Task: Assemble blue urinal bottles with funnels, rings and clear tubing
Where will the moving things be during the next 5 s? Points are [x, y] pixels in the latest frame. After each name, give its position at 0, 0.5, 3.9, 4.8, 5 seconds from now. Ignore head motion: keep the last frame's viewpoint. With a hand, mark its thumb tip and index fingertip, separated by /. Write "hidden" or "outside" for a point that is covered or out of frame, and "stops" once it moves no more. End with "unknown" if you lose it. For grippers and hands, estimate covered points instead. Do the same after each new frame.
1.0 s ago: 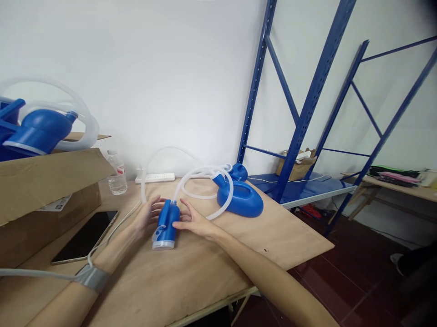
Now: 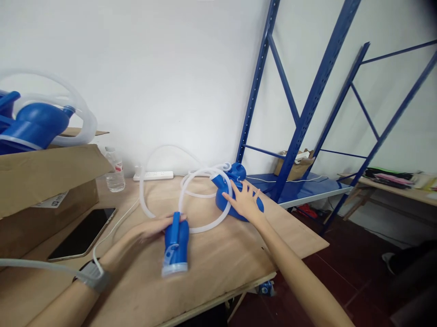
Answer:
blue funnel with handle: [176, 243] [168, 216] [204, 170] [196, 177] [195, 176]
blue urinal bottle: [239, 202] [236, 212] [219, 165] stops
clear corrugated tube: [186, 183] [185, 161] [197, 149] [185, 151] [181, 154]
blue urinal bottle: [236, 173] [236, 173] [237, 175] [229, 192] [214, 198]
blue funnel with handle: hidden hidden [232, 190] [227, 210] [216, 214]
clear corrugated tube: hidden hidden [192, 199] [166, 212] [156, 218]
clear plastic cap with strap: hidden hidden hidden [247, 216] [238, 218]
left hand: [186, 217]/[184, 218] [174, 198]/[168, 187] [209, 158]/[207, 161] [194, 167]/[190, 169] [185, 173]/[182, 172]
right hand: [225, 193]/[231, 181] [232, 187]/[227, 185] [223, 176]/[225, 178] [210, 190]/[214, 193] [199, 191]/[203, 195]

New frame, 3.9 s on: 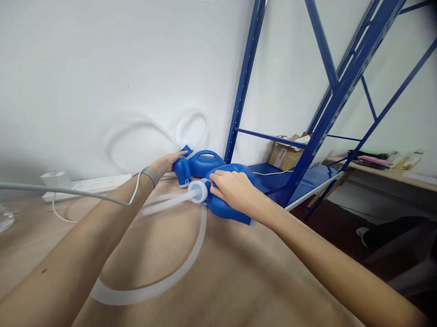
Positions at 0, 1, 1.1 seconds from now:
blue funnel with handle: [182, 169] [165, 186] [159, 191]
clear corrugated tube: [167, 136] [141, 142] [121, 149]
blue urinal bottle: [236, 180] [230, 236] [197, 264]
blue funnel with handle: [229, 209] [230, 303] outside
clear corrugated tube: [154, 241] outside hidden
left hand: [189, 150]/[186, 155] [160, 169]/[155, 173] [134, 190]/[130, 185]
right hand: [213, 184]/[215, 187] [183, 246]/[195, 245] [147, 266]/[166, 261]

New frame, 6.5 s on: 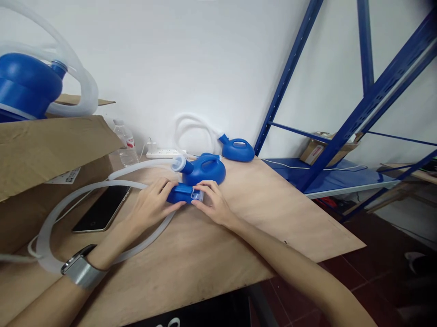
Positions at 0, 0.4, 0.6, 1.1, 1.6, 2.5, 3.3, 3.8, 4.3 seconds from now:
blue funnel with handle: [184, 193] [186, 205] [185, 207] [186, 210] [179, 195] [183, 196] [177, 195] stops
clear plastic cap with strap: [199, 195] [200, 212] [199, 215] [199, 220] [197, 198] [220, 194] [233, 191] stops
white plastic ring: hidden hidden hidden hidden hidden [200, 197] [189, 199] [206, 193] [213, 199]
left hand: [183, 198]/[177, 186] [186, 199]/[178, 195] [183, 196]/[177, 196] [183, 195]/[176, 199] [176, 183]/[172, 185] [179, 205]/[186, 187] [182, 204]/[183, 186] [178, 203]/[183, 186] [177, 206]/[185, 186]
right hand: [192, 200]/[192, 187] [191, 201]/[189, 196] [190, 200]/[192, 199] [195, 202]/[196, 206] [188, 205]/[198, 179] [217, 200]/[210, 190] [184, 209]/[185, 213] [202, 198]/[203, 197] [213, 188]/[213, 182]

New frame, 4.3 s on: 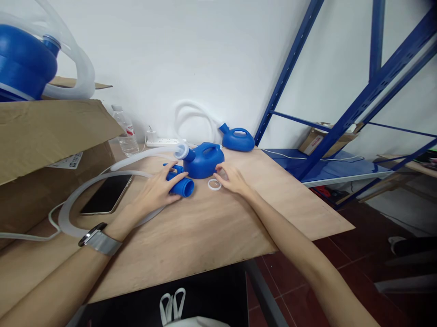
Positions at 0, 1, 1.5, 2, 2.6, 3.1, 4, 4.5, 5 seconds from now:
blue urinal bottle: [204, 160] [204, 163] [205, 164] [205, 164] [206, 164] [206, 165] [207, 165] [207, 164] [236, 163]
blue funnel with handle: [180, 183] [190, 190] stops
clear corrugated tube: [115, 193] [128, 184] [129, 186] [129, 180] [129, 189] stops
left hand: [179, 192]/[186, 174] [183, 161]/[174, 155] [180, 163]/[173, 162] [165, 149]/[161, 147] [178, 158]/[177, 156] [189, 159]/[176, 162] [180, 162]/[177, 161] [182, 194]/[183, 172] [178, 195]/[178, 171]
right hand: [214, 176]/[213, 170] [189, 148]/[185, 150] [188, 145]/[185, 146] [186, 147]/[184, 137] [178, 162]/[181, 148] [179, 164]/[180, 151] [184, 154]/[184, 137] [219, 176]/[219, 155] [245, 166]/[249, 153]

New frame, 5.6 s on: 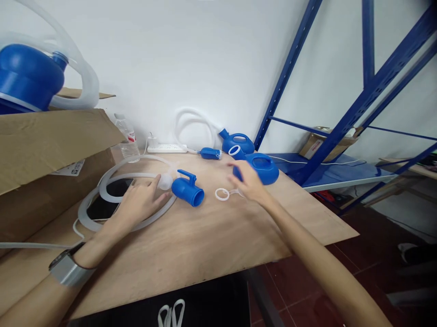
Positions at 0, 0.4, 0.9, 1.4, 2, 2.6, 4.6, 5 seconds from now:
blue funnel with handle: [188, 190] [189, 184] [203, 174] [211, 167] [209, 164] [210, 164] [204, 169] [200, 172]
clear corrugated tube: [128, 193] [127, 193] [153, 191] [166, 189] [161, 189] [166, 184] hidden [161, 185]
left hand: [168, 191]/[158, 175] [160, 181]/[158, 170] [165, 184]/[165, 177] [166, 184]/[167, 180] [186, 172]/[186, 161] [198, 167]/[197, 168] unknown
right hand: [230, 178]/[227, 162] [188, 190]/[184, 175] [201, 179]/[202, 169] [211, 172]/[213, 162] [210, 168]/[214, 162] [214, 166]/[218, 160] [205, 172]/[209, 165] [202, 182]/[200, 174]

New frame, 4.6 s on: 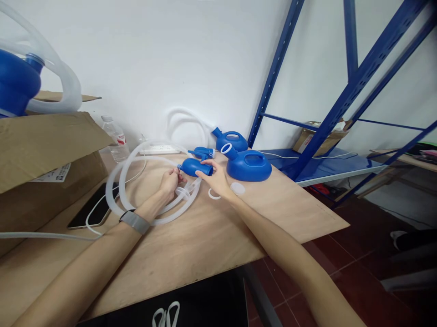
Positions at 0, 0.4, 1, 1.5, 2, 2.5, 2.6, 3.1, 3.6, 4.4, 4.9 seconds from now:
blue funnel with handle: [196, 168] [192, 172] [202, 167] [207, 165] stops
right hand: [197, 171]/[201, 164] [194, 181]/[192, 173] [204, 169]/[205, 163] [213, 160]/[215, 155] [211, 160]/[213, 158] [211, 161]/[213, 159] [211, 161]/[213, 159] [212, 155]/[213, 157] [208, 158]/[209, 154] [207, 160]/[210, 156] [210, 160]/[212, 157]

